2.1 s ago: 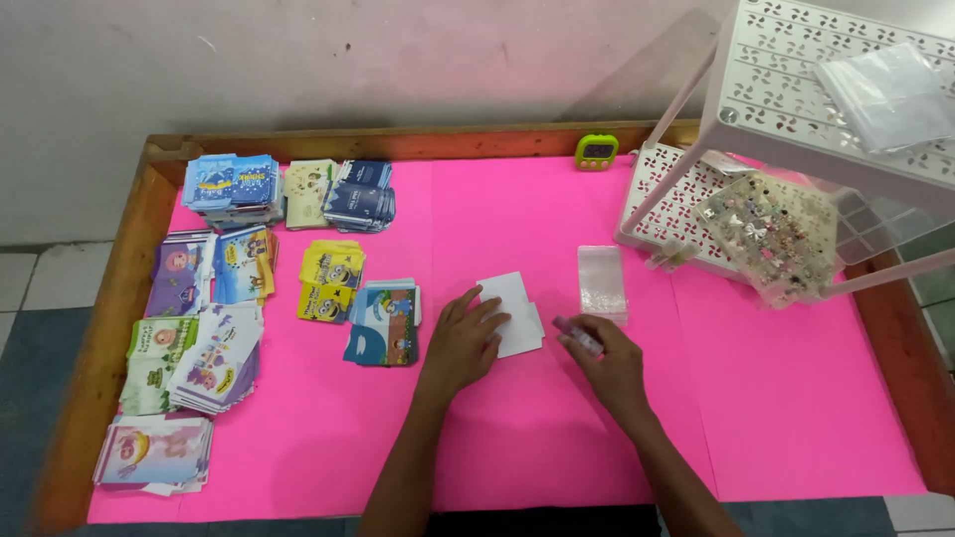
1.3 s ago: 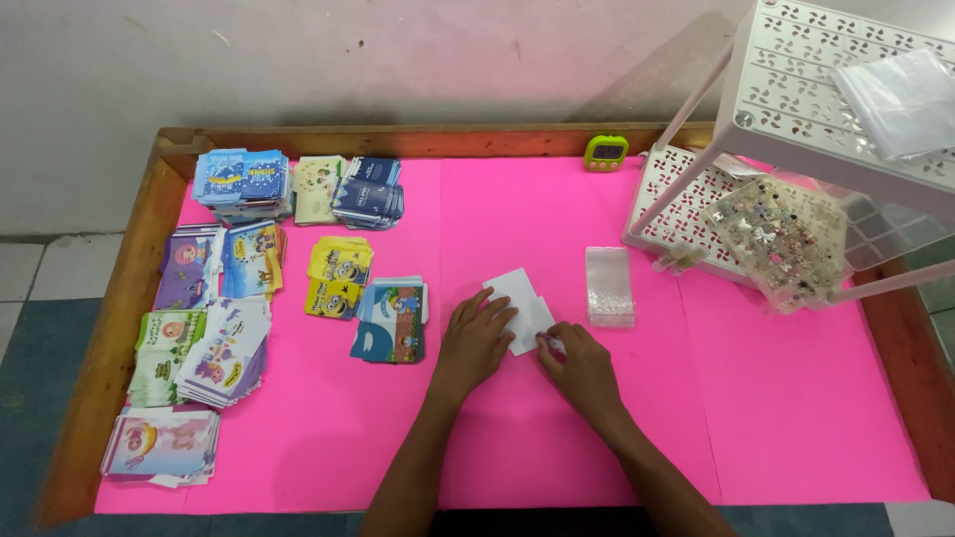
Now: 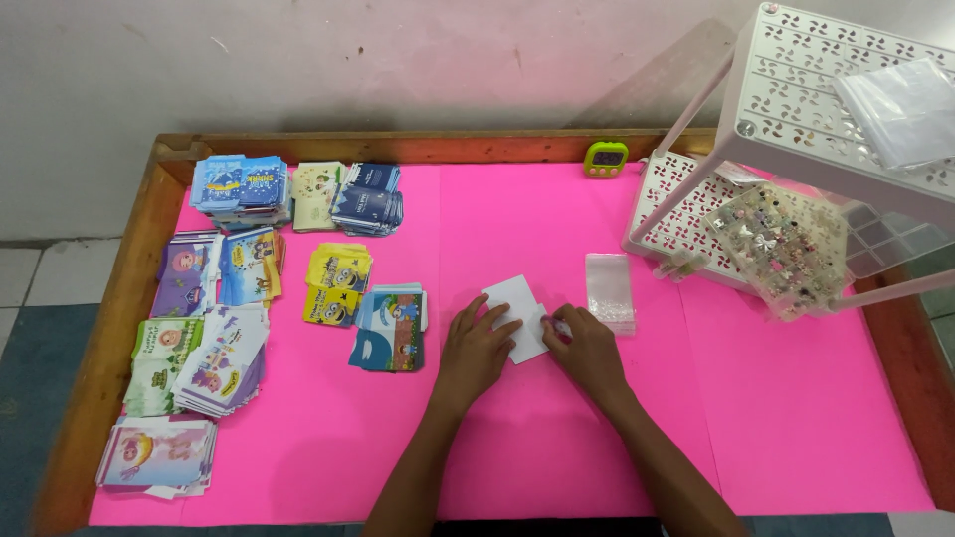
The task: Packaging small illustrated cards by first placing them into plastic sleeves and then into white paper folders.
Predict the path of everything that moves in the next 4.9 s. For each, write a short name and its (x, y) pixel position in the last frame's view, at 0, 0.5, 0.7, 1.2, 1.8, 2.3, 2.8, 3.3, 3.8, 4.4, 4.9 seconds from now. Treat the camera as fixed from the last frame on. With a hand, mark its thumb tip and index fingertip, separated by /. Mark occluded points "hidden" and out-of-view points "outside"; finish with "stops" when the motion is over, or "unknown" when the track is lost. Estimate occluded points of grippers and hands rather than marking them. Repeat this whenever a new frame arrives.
small purple glue stick: (560, 325) (559, 346) (541, 361) (559, 319) (554, 327) (533, 372) (531, 370) (532, 367) (555, 320) (561, 336) (554, 357)
right hand: (543, 326)/(556, 321) (544, 348)/(556, 341) (530, 361)/(538, 357) (544, 320)/(555, 314) (541, 328)/(553, 321) (521, 374)/(530, 370) (520, 374)/(525, 367) (519, 371)/(527, 364) (538, 318)/(550, 313) (545, 336)/(557, 330) (539, 361)/(551, 351)

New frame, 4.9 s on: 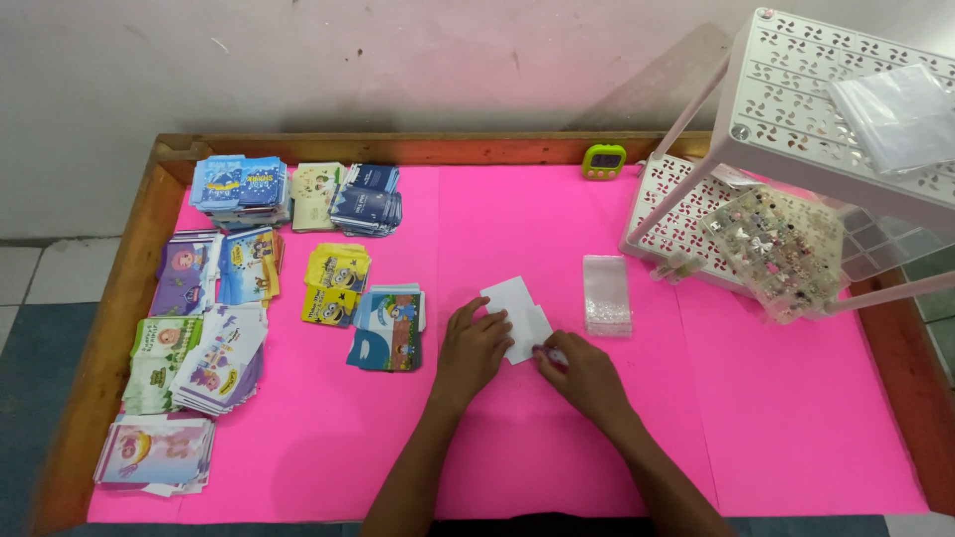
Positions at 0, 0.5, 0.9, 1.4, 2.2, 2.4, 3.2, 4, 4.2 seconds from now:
small purple glue stick: (552, 355) (554, 351) (558, 327) (559, 339) (531, 368) (556, 350) (551, 325) (553, 359) (532, 380)
right hand: (538, 359)/(549, 348) (538, 355)/(550, 345) (542, 326)/(554, 318) (542, 339)/(557, 336) (519, 367)/(529, 362) (545, 352)/(556, 344) (537, 325)/(548, 320) (541, 364)/(549, 354) (517, 383)/(527, 374)

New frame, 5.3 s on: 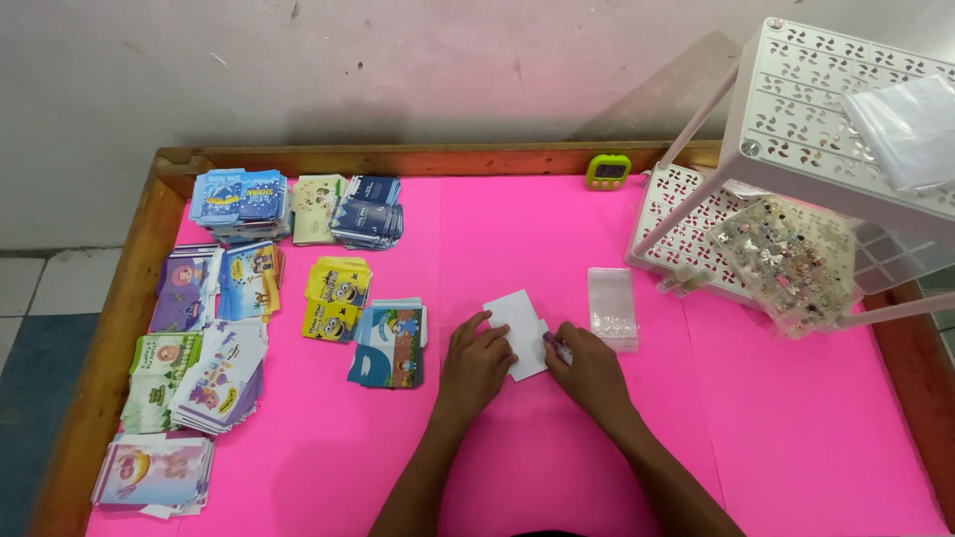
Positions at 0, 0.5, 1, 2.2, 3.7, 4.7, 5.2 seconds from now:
small purple glue stick: (560, 348) (557, 344) (561, 352) (560, 357) (693, 307) stops
left hand: (517, 356)/(506, 354) (515, 356)/(505, 355) (516, 355)/(504, 355) (517, 356)/(506, 358) (541, 371)/(536, 349) (532, 381)/(528, 362) (524, 378)/(516, 378)
right hand: (544, 350)/(559, 345) (542, 345)/(556, 342) (546, 355)/(560, 351) (544, 358)/(557, 351) (676, 311)/(702, 298) (551, 382)/(557, 364) (554, 378)/(560, 372)

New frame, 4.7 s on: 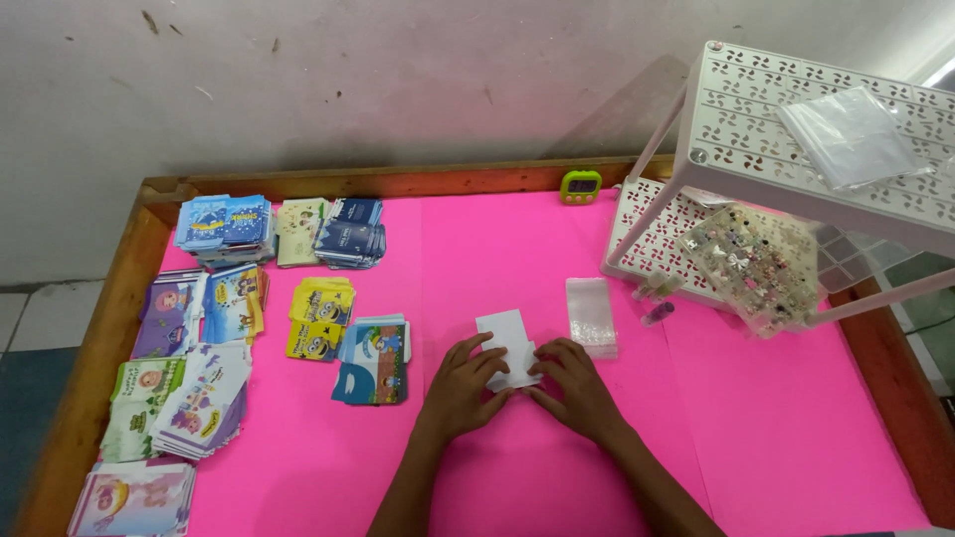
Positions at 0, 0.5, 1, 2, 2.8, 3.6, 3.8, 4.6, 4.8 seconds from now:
white paper folder: (507, 351) (506, 352) (505, 350) (506, 351) (504, 349) (500, 349) (492, 363) (497, 370) (497, 371)
left hand: (509, 391)/(504, 373) (500, 388)/(492, 388) (494, 389)/(499, 383) (488, 393)/(497, 382) (484, 392)/(500, 378) (492, 389)/(504, 369) (504, 391)/(501, 373) (506, 367)/(504, 346) (506, 365)/(502, 345)
right hand: (527, 392)/(533, 373) (531, 387)/(537, 381) (527, 380)/(532, 374) (541, 382)/(551, 384) (539, 386)/(549, 389) (522, 375)/(542, 370) (520, 358)/(535, 342) (522, 362)/(513, 346) (520, 361)/(513, 349)

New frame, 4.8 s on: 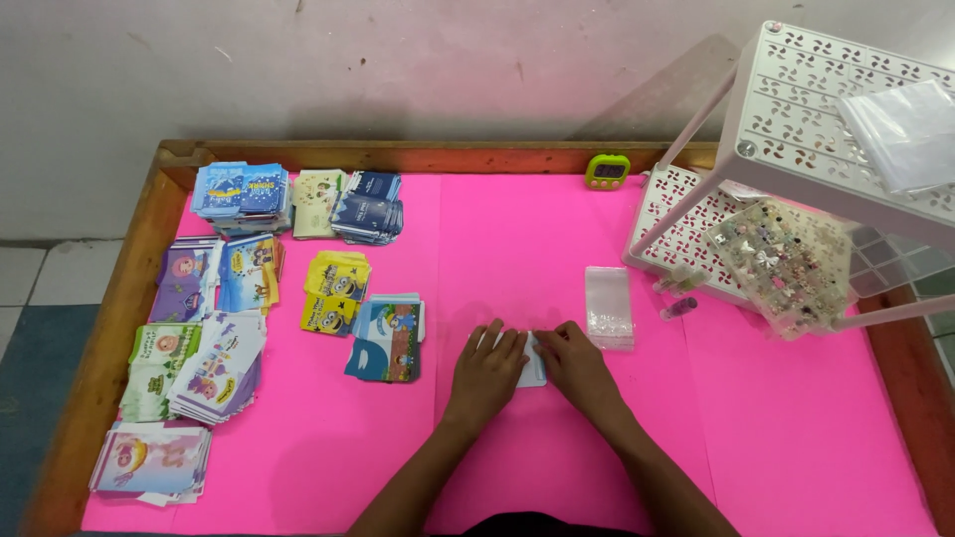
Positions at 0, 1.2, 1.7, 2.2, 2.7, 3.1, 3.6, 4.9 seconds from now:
white paper folder: (516, 358) (513, 375) (513, 374) (514, 375) (516, 376) (522, 384) (519, 386) (528, 397)
left hand: (526, 353)/(523, 333) (528, 374)/(520, 358) (532, 373)/(522, 360) (532, 372)/(527, 353) (537, 362)/(528, 346) (529, 357)/(527, 356) (529, 356)/(524, 357) (527, 366)/(523, 362)
right hand: (539, 350)/(533, 337) (527, 350)/(536, 360) (546, 352)/(555, 360) (548, 353)/(554, 361) (547, 355)/(560, 366) (545, 361)/(545, 351) (543, 367)/(545, 359) (540, 351)/(539, 356)

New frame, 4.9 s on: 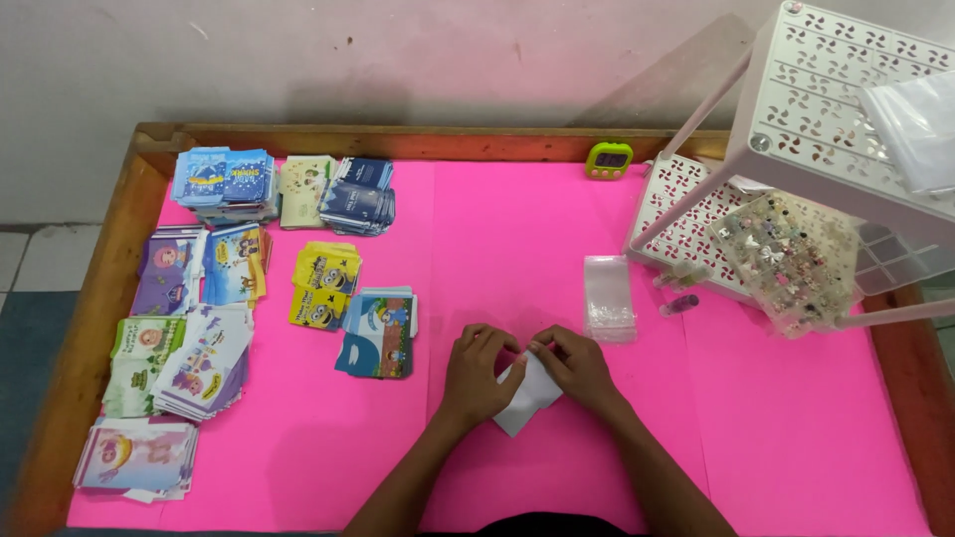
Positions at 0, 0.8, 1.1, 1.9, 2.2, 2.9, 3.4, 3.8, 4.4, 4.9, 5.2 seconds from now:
white paper folder: (521, 391) (519, 395) (521, 393) (528, 404) (530, 398) (534, 403) (529, 396) (530, 397) (523, 375) (518, 354) (524, 348)
left hand: (520, 360)/(516, 356) (511, 363)/(512, 360) (515, 367)/(509, 369) (521, 366)/(513, 370) (520, 361)/(509, 371) (524, 362)/(504, 379) (520, 361)/(521, 358) (519, 364)/(522, 360) (506, 346)/(507, 345) (495, 332)/(495, 333) (489, 330)/(497, 329)
right hand: (534, 344)/(533, 349) (531, 348)/(531, 353) (533, 343)/(533, 349) (529, 355)/(530, 356) (529, 348)/(527, 348) (535, 348)/(530, 347) (533, 350)/(527, 346) (533, 350)/(531, 342) (531, 348)/(529, 338) (529, 344)/(535, 309) (537, 335)/(542, 312)

